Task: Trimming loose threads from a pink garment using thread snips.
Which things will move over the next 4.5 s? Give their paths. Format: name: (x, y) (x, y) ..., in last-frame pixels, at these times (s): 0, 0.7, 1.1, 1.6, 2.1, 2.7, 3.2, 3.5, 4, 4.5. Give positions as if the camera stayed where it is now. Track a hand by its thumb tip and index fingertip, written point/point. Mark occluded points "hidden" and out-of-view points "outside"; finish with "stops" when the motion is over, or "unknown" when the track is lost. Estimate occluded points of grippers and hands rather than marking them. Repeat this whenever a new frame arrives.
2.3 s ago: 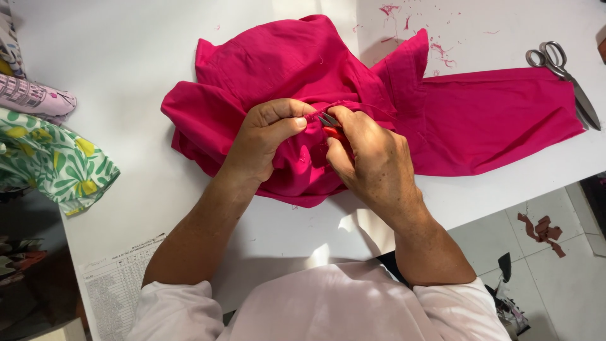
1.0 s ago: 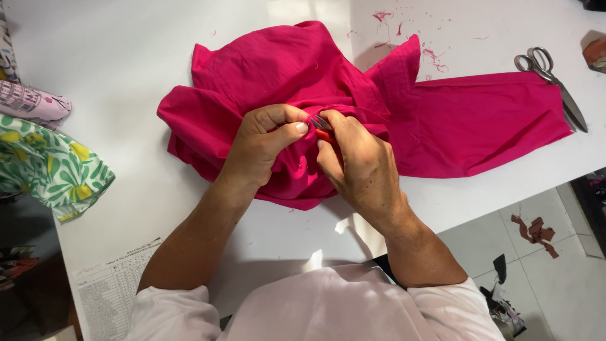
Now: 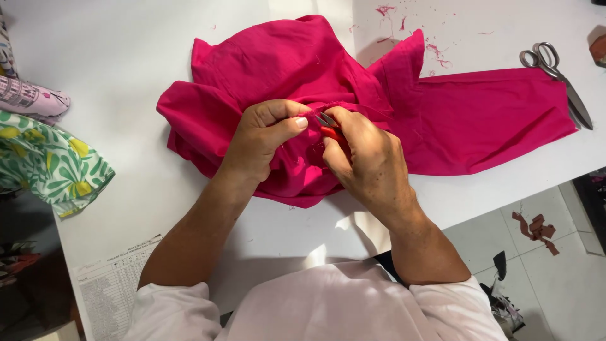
left hand: (312, 123)/(318, 114) (310, 124)/(316, 115) (311, 123)/(316, 116) (309, 122)/(312, 114) (309, 119)/(314, 116) (307, 118)/(312, 117) (306, 118)/(311, 119) (308, 117)/(312, 120) (303, 116)/(310, 113) (301, 117)/(309, 113)

